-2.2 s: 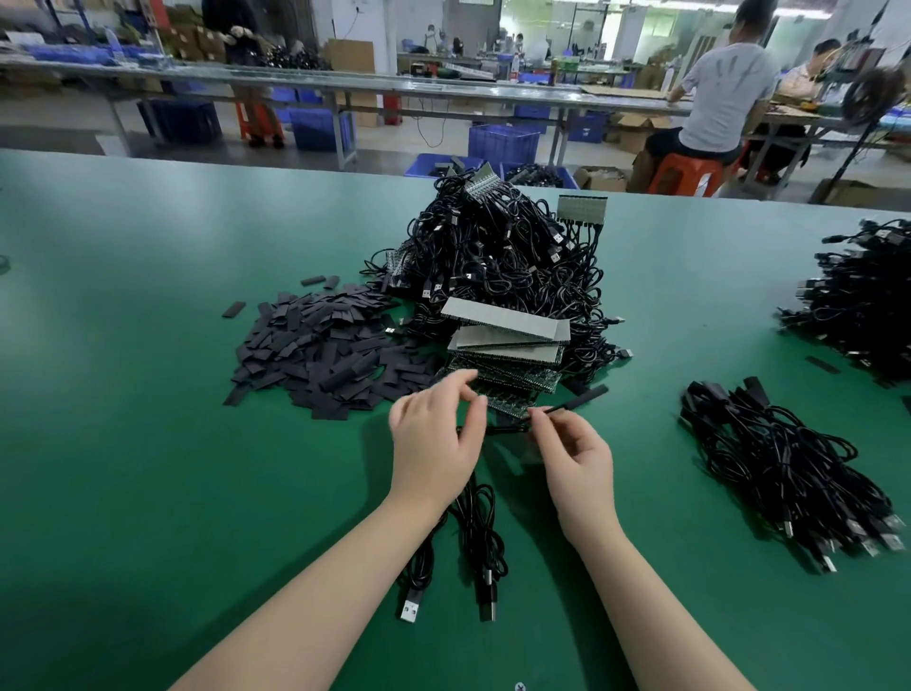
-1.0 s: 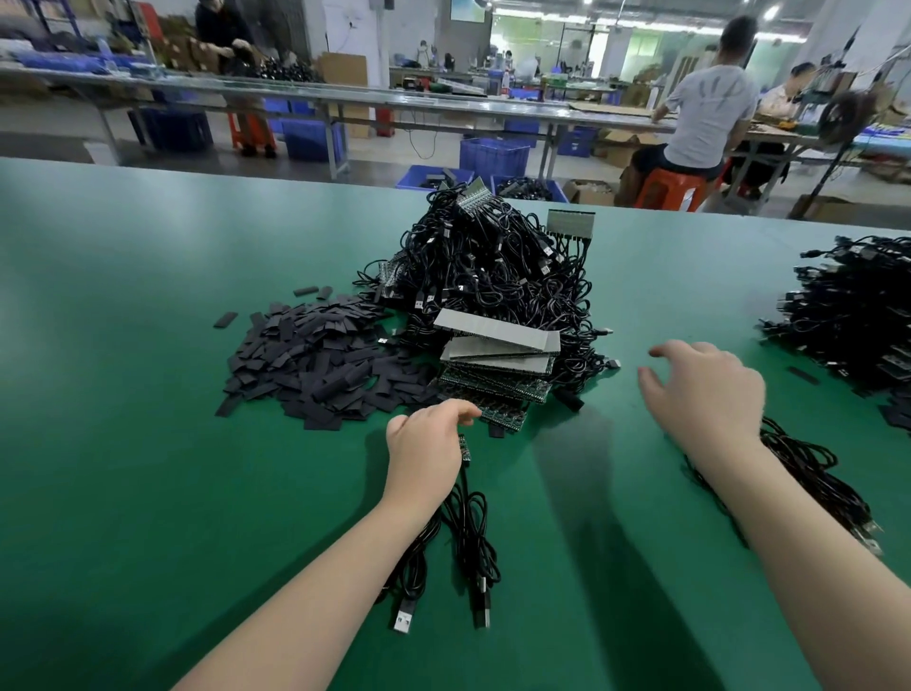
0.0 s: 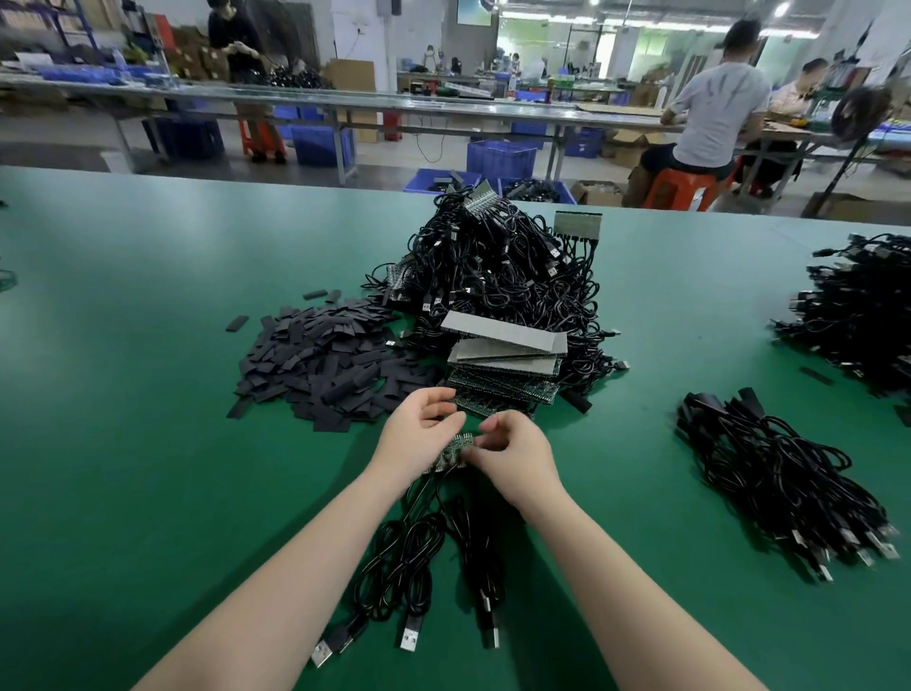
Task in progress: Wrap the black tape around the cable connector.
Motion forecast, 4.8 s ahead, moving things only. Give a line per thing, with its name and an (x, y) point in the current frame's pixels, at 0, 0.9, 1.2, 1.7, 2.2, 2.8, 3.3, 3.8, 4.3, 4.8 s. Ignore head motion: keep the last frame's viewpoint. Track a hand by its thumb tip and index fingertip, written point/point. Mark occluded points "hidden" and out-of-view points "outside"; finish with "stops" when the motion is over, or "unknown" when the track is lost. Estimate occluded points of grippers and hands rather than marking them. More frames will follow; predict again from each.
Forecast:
small green circuit board with attached USB cables: (434, 530) (467, 520) (466, 522) (468, 524) (460, 530) stops
coiled black USB cable with tiny board: hidden (495, 527) (494, 531) (496, 532) (563, 504) (513, 467) (512, 496) (509, 489) (509, 470) (518, 474)
flat black sleeve: hidden hidden hidden hidden hidden hidden hidden (393, 350) (505, 423) (514, 433)
left hand: (461, 414)/(455, 390) (501, 438)/(506, 416) (500, 442)/(501, 423) (499, 443)/(495, 421) (494, 443)/(495, 420) (359, 355)/(370, 343) (348, 379)/(356, 375) (384, 346)/(390, 342) (490, 437)/(506, 406) (505, 449)/(513, 418)
right hand: (457, 449)/(479, 432) (507, 431)/(510, 424) (506, 434)/(511, 433) (506, 439)/(515, 449) (613, 396)/(617, 402) (507, 429)/(516, 432) (488, 453)/(499, 457) (495, 448)/(506, 455) (497, 442)/(510, 416) (515, 436)/(517, 432)

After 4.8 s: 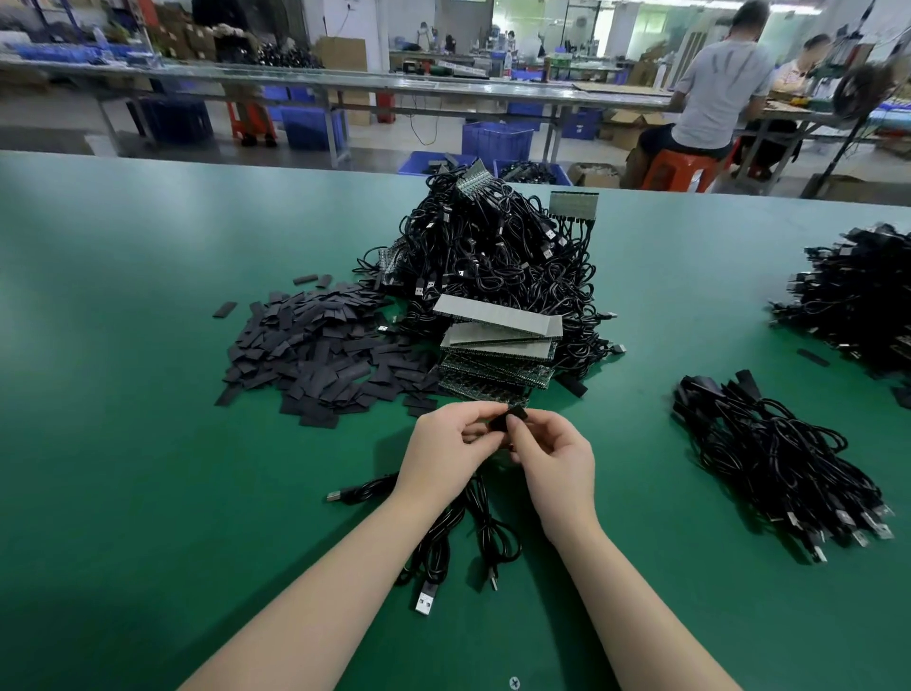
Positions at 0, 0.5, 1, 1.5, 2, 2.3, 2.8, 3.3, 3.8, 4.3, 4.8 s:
coiled black USB cable with tiny board: (512, 459) (510, 458) (508, 455) (421, 514) (485, 420) (485, 425) (478, 425) (481, 425) (484, 433) stops
flat black sleeve: (508, 417) (512, 417) (515, 415) (546, 413) (546, 414) (553, 414) (549, 415) stops
left hand: (499, 434)/(507, 403) (496, 434)/(512, 403) (497, 431)/(509, 412) (489, 408)/(496, 395) (502, 408)/(508, 401) (493, 411)/(503, 392) (485, 411)/(497, 407) (496, 415)/(499, 412) (508, 429)/(502, 417) (507, 430)/(511, 420) (508, 432)/(513, 423)
right hand: (509, 421)/(511, 417) (503, 425)/(509, 402) (501, 422)/(506, 414) (529, 414)/(536, 415) (529, 414)/(539, 413) (542, 414)/(549, 412) (536, 415)/(544, 413) (537, 414)/(544, 412) (536, 414)/(543, 411) (533, 415)/(540, 412) (522, 422)/(533, 418)

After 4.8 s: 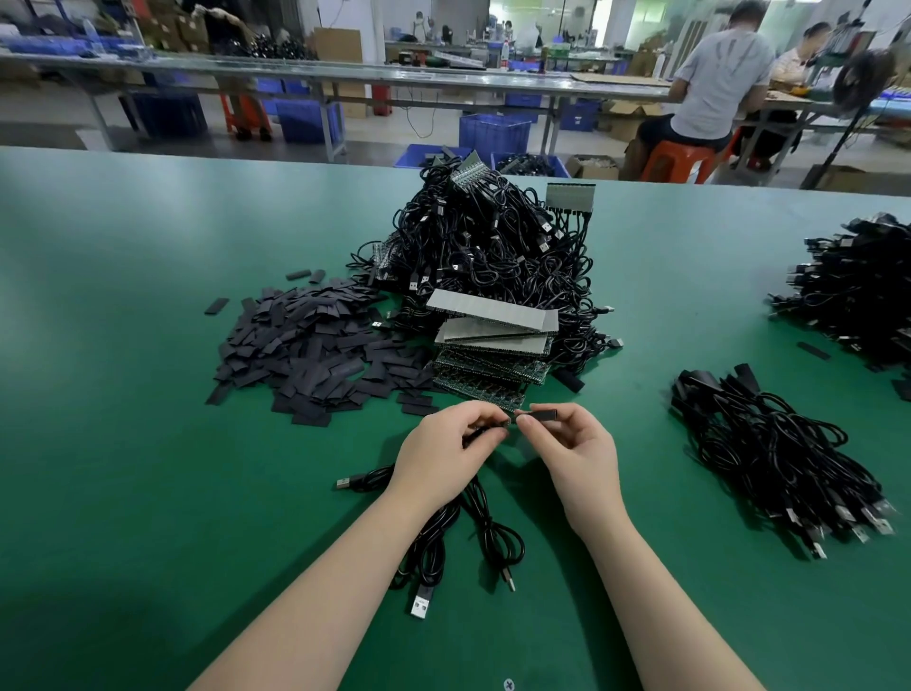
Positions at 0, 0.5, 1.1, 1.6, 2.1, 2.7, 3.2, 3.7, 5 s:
flat black sleeve: (541, 415) (537, 416) (534, 417) (533, 416) (529, 418) (518, 419) (522, 417) (522, 421) (540, 414)
left hand: (504, 429)/(508, 420) (505, 428)/(507, 419) (505, 430)/(508, 421) (505, 432)/(509, 421) (507, 432)/(513, 413) (509, 437)/(514, 415) (507, 440)/(514, 413) (499, 442)/(509, 400) (506, 434)/(506, 420)
right hand: (518, 419)/(529, 415) (516, 421)/(526, 419) (511, 423)/(522, 420) (511, 420)/(521, 414) (508, 426)/(514, 422) (526, 416)/(525, 404) (513, 427)/(516, 412) (505, 432)/(508, 418) (520, 427)/(522, 414)

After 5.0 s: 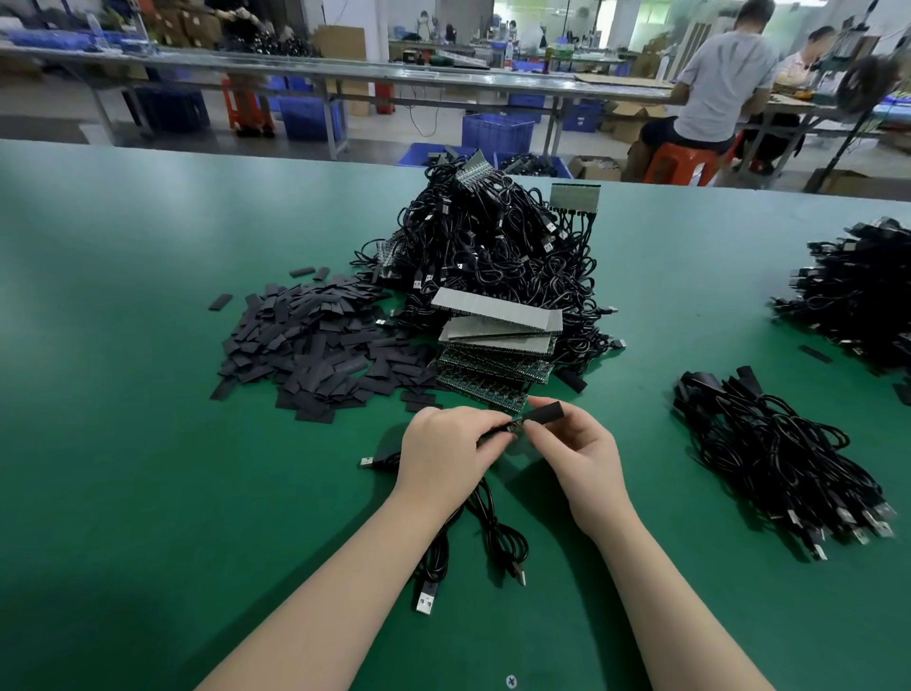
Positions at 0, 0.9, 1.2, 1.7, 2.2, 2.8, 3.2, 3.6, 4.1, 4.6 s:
flat black sleeve: (544, 413) (544, 413) (540, 416) (538, 418) (532, 416) (516, 413) stops
right hand: (524, 426)/(526, 413) (526, 421)/(528, 413) (521, 423)/(524, 419) (518, 424)/(521, 424) (515, 423)/(517, 405) (522, 419)/(527, 381) stops

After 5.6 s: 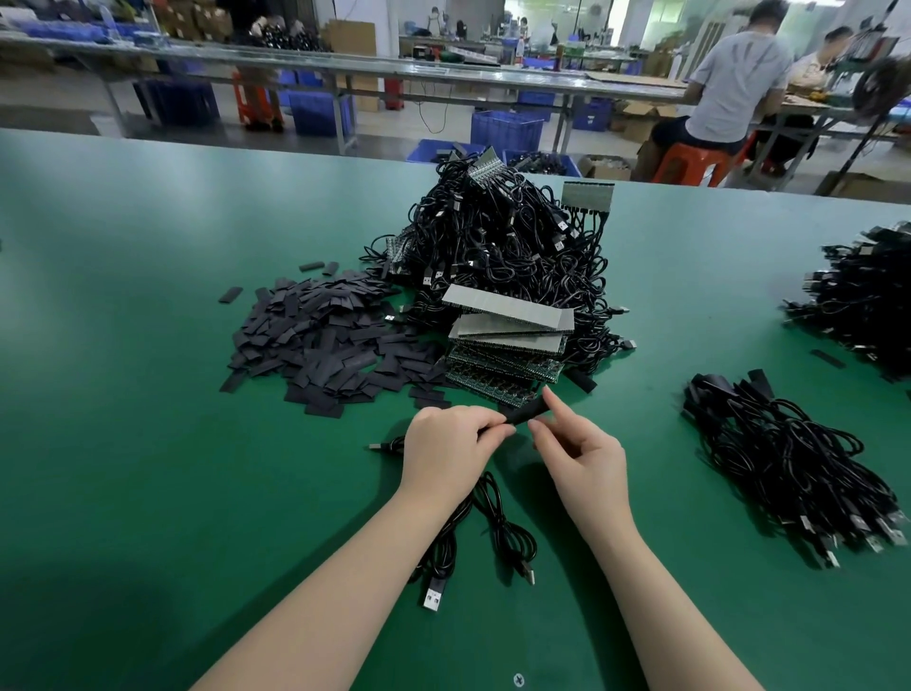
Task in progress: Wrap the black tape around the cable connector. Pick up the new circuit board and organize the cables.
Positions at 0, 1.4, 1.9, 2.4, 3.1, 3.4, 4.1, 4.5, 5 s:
coiled black USB cable with tiny board: (490, 430) (499, 429) (720, 401) (803, 459) hidden hidden hidden hidden hidden
flat black sleeve: (527, 410) (566, 390) (788, 300) (762, 384) stops
left hand: (515, 420)/(507, 416) (517, 424)/(521, 418) (500, 400)/(498, 375) (476, 405)/(489, 384) (447, 406)/(465, 385) (477, 406)/(485, 391) (493, 430)/(500, 411) (489, 430)/(492, 423) (489, 430)/(492, 424)
right hand: (532, 424)/(546, 385) (521, 425)/(516, 420) (759, 337)/(747, 348) (802, 407)/(797, 428) (466, 425)/(478, 414) (486, 425)/(491, 403) (492, 422)/(492, 411) (493, 422)/(494, 421) (493, 424)/(494, 425)

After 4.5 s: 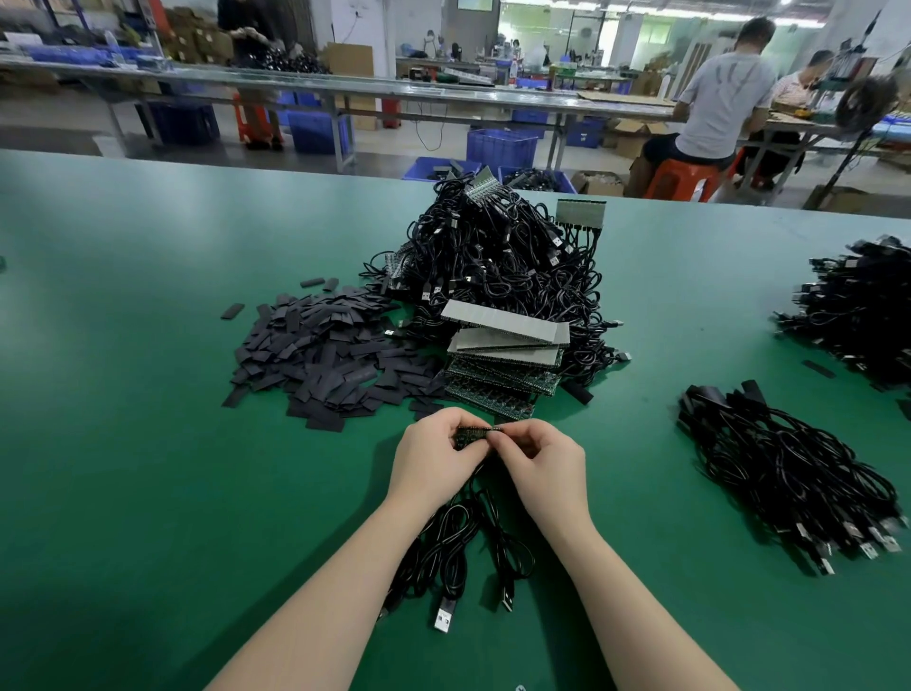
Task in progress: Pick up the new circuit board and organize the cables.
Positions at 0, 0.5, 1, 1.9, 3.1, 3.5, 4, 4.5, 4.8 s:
small green circuit board with attached USB cables: (460, 521) (458, 522) (456, 524) (450, 527) (438, 532) stops
coiled black USB cable with tiny board: (504, 539) (501, 539) (500, 540) (490, 541) (514, 455) (499, 455) (504, 448) (510, 460) (512, 463)
flat black sleeve: hidden hidden hidden hidden hidden hidden (382, 348) (513, 425) (516, 424)
left hand: (489, 442)/(491, 435) (488, 442)/(491, 436) (487, 443)/(491, 435) (486, 447)/(489, 442) (396, 350)/(393, 343) (392, 378)/(385, 367) (387, 342)/(388, 342) (510, 435)/(512, 431) (504, 435)/(514, 423)
right hand: (492, 434)/(493, 433) (492, 436)/(493, 437) (493, 437)/(494, 438) (491, 440)/(496, 447) (498, 440)/(503, 442) (486, 451)/(493, 451) (493, 443)/(496, 442) (512, 440)/(507, 421) (512, 430)/(510, 424)

